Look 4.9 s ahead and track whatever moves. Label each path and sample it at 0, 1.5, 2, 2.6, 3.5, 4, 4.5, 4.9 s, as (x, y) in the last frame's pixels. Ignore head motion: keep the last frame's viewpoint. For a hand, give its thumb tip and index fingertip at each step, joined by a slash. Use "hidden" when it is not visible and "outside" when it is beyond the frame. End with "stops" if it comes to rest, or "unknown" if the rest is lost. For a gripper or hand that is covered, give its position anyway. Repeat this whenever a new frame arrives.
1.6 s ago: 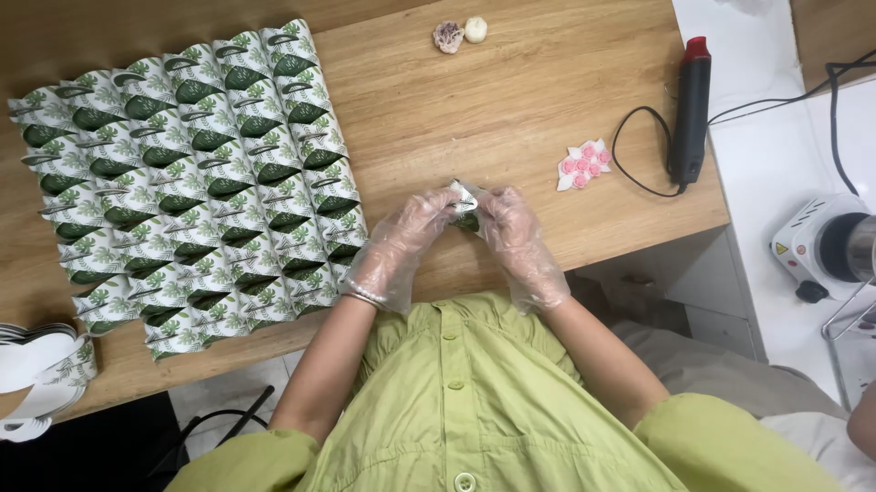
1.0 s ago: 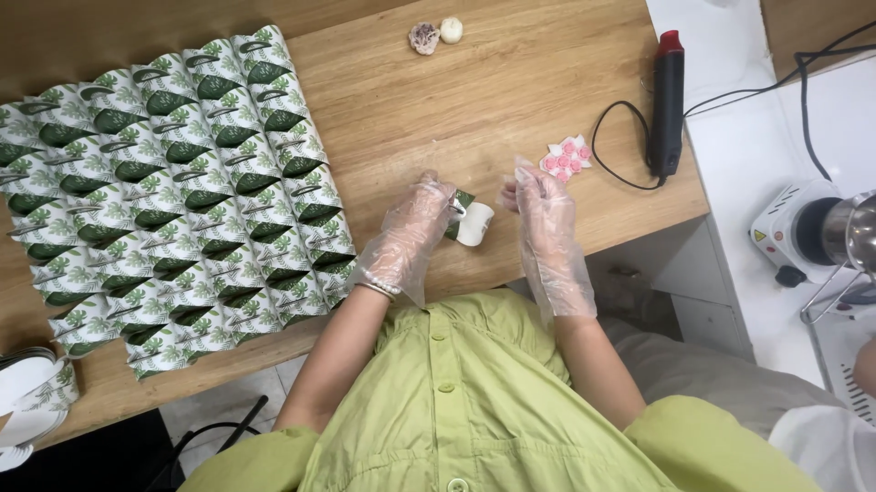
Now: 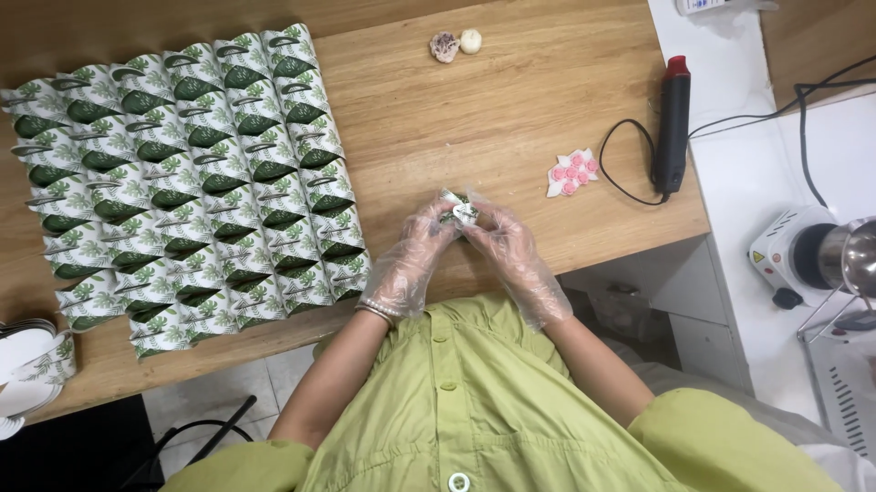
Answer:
green and white leaf-print gift box: (460, 213) (461, 192) (347, 218) (188, 341) (150, 292) (94, 324) (124, 337) (124, 337)
leaf-print gift box with petal flaps: (27, 366) (27, 366) (27, 366) (27, 366) (27, 366) (10, 346) (11, 355) (12, 362)
left hand: (456, 228)/(452, 206) (394, 323)/(391, 316) (248, 344)/(248, 328) (66, 289)/(35, 268) outside outside outside outside
right hand: (466, 231)/(473, 206) (441, 201)/(448, 202) (293, 258)/(304, 256) (61, 412)/(68, 410) (79, 341)/(74, 340) outside outside outside

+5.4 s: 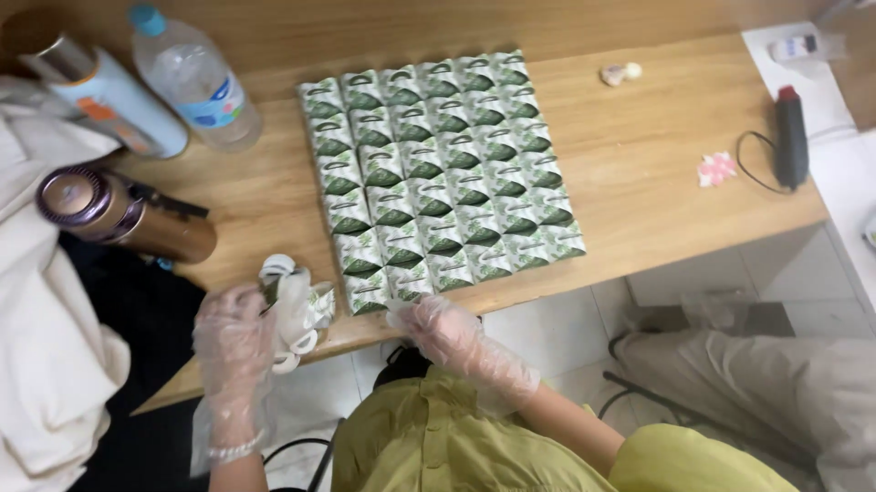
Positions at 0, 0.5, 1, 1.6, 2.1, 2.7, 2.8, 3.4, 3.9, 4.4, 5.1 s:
leaf-print gift box with petal flaps: (289, 309) (345, 281) (600, 215) (619, 199) (681, 172) stops
small printed plastic bag: hidden hidden hidden hidden outside outside outside outside outside (694, 148) (687, 212)
left hand: (275, 313)/(259, 305) (338, 274)/(325, 275) (586, 186)/(573, 206) (584, 204)/(576, 194) (698, 229)/(678, 223) (760, 254)/(755, 241) (751, 236)/(752, 225) (664, 200)/(654, 221) (662, 192)/(645, 220) (677, 154)/(672, 124) (705, 201)/(709, 177)
right hand: (417, 331)/(402, 315) (466, 330)/(504, 247) (628, 230)/(649, 183) (641, 192)/(643, 175) (745, 85)/(760, 100) (840, 35)/(810, 36) outside outside outside (771, 143)/(751, 156) (696, 194)/(678, 184)

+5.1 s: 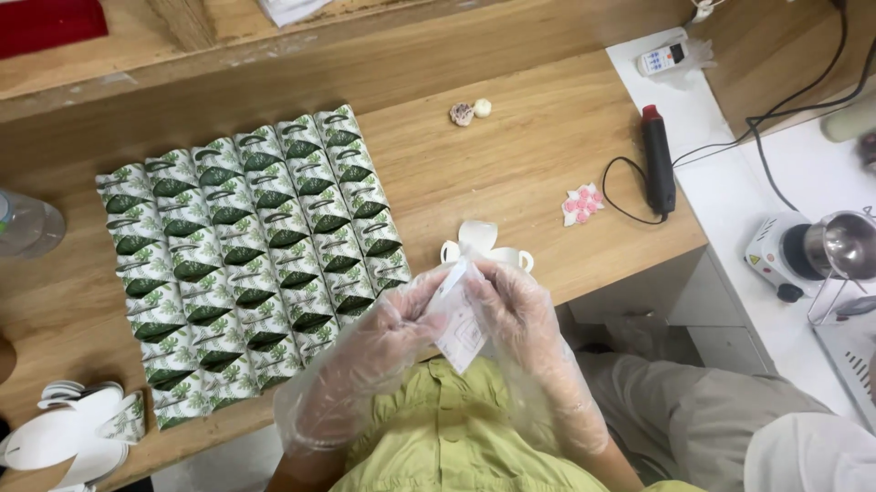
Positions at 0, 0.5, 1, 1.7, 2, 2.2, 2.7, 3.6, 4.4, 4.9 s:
small printed plastic bag: (460, 312) (433, 307) (425, 303) (463, 250) (465, 238) (470, 232) (458, 224) (409, 255) (449, 231) (434, 261)
white and purple flower-shaped candle: (461, 113) (461, 113) (461, 113) (461, 113) (461, 113) (461, 113) (461, 113) (437, 107) (484, 139) (477, 146)
left hand: (448, 315)/(474, 271) (392, 325)/(410, 270) (421, 345)/(430, 309) (463, 280)/(466, 269) (471, 262)/(476, 247) (465, 254)/(464, 238) (464, 239)/(455, 222) (419, 264)/(409, 263) (454, 243)/(456, 236) (432, 276)/(431, 257)
right hand: (473, 285)/(464, 269) (488, 253)/(477, 257) (418, 330)/(414, 318) (476, 263)/(457, 251) (484, 250)/(481, 212) (491, 246)/(487, 193) (474, 223)/(455, 204) (433, 127)/(430, 85) (475, 147)/(476, 132) (506, 132)/(469, 126)

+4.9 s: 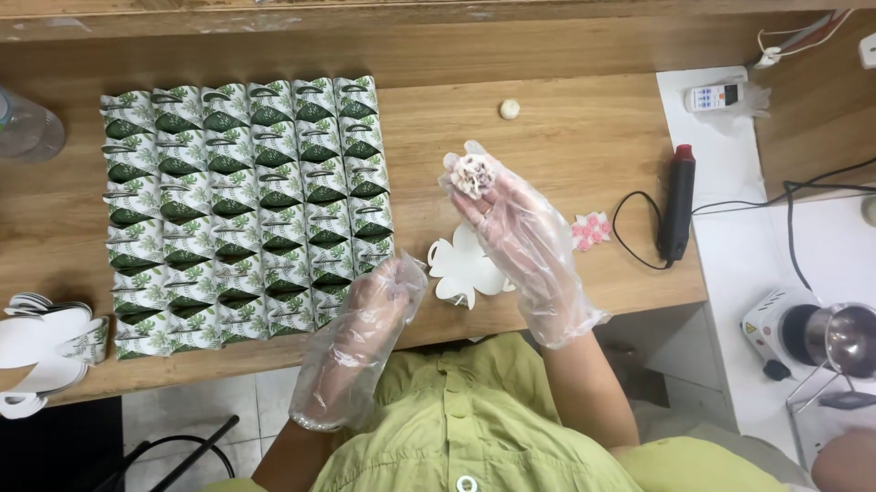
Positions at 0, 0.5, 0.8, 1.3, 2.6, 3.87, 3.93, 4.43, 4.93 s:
small printed plastic bag: (409, 275) (419, 279) (417, 253) (425, 259) (463, 266) (501, 285) (496, 282) (479, 289) (492, 304)
white and purple flower-shaped candle: (472, 176) (478, 210) (487, 230) (487, 237) hidden hidden hidden hidden hidden
left hand: (402, 290)/(407, 269) (421, 291)/(423, 278) (418, 266)/(417, 247) (416, 272)/(418, 255) (450, 272)/(450, 278) (480, 340)/(464, 215) (491, 335)/(483, 234) (495, 293)/(479, 272) (480, 329)/(482, 312)
right hand: (504, 171)/(471, 150) (504, 219)/(490, 185) (500, 266)/(499, 190) (496, 269)/(493, 198) (478, 276)/(484, 256) (516, 260)/(513, 271) (517, 255)/(513, 265) (473, 306)/(472, 278) (510, 285)/(533, 277)

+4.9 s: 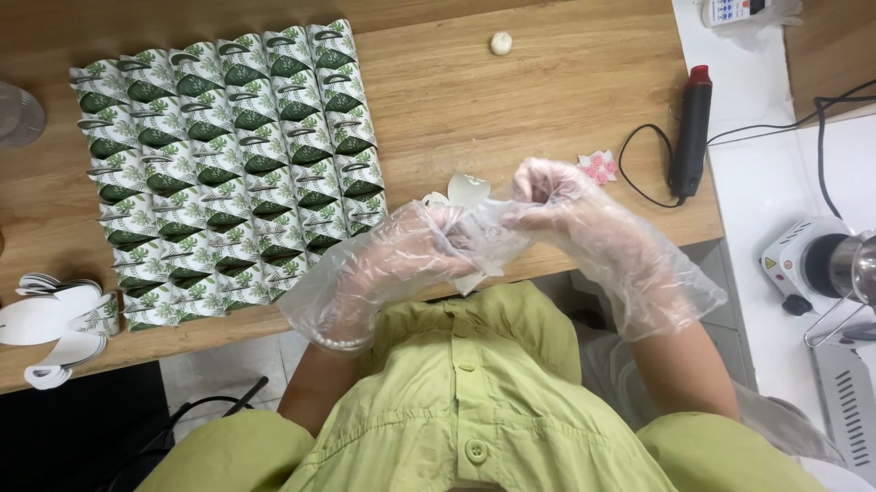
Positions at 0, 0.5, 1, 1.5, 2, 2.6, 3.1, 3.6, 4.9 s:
small printed plastic bag: (487, 238) (488, 222) (483, 189) (492, 176) (489, 209) (481, 215) (493, 191) (479, 194) (471, 192)
white and purple flower-shaped candle: hidden (474, 236) (466, 216) (480, 214) (487, 236) (478, 239) (475, 216) (479, 218) hidden
left hand: (475, 264)/(477, 246) (486, 221)/(486, 223) (451, 191)/(462, 189) (464, 189)/(471, 182) (445, 211)/(473, 182) (457, 198)/(476, 193) (461, 186)/(472, 188) (460, 245)/(468, 196) (438, 196)/(403, 176)
right hand: (505, 215)/(531, 206) (521, 193)/(507, 198) (512, 180)/(525, 156) (548, 176)/(581, 159) (498, 197)/(507, 148) (493, 197)/(494, 199) (519, 166)/(507, 180) (503, 171)/(489, 165) (481, 210)/(473, 201)

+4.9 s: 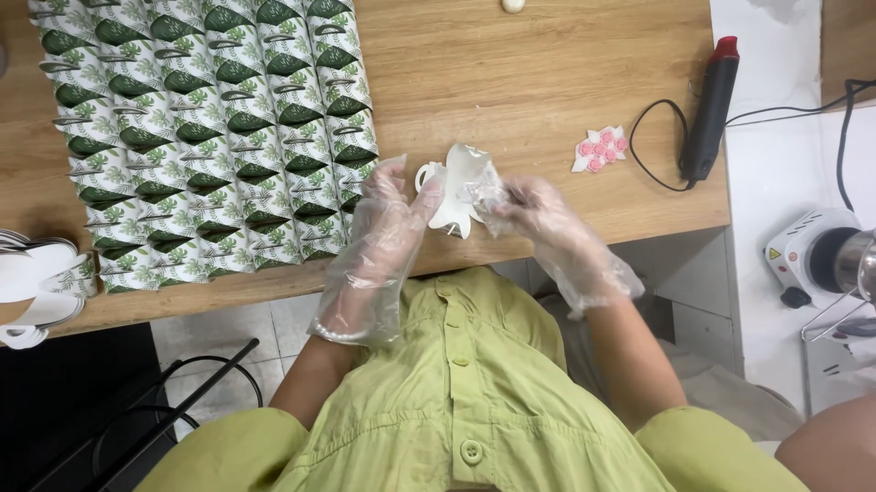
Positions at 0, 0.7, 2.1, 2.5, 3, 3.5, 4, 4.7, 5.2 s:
leaf-print gift box with petal flaps: (456, 195) (455, 195) (459, 197) (462, 194) (461, 185) (467, 182) (476, 188) (490, 199) (498, 203)
left hand: (443, 189)/(405, 164) (452, 208)/(432, 166) (458, 215)/(457, 175) (460, 221)/(453, 170) (455, 204)/(418, 143) (448, 184)/(466, 166) (458, 191)/(472, 172) (492, 197)/(495, 181) (487, 198)/(487, 184)
right hand: (487, 205)/(479, 194) (474, 191)/(462, 187) (462, 222)/(466, 195) (454, 217)/(463, 193) (478, 209)/(485, 189) (486, 202)/(483, 185) (493, 192)/(490, 195) (501, 199)/(500, 185) (520, 220)/(537, 188)

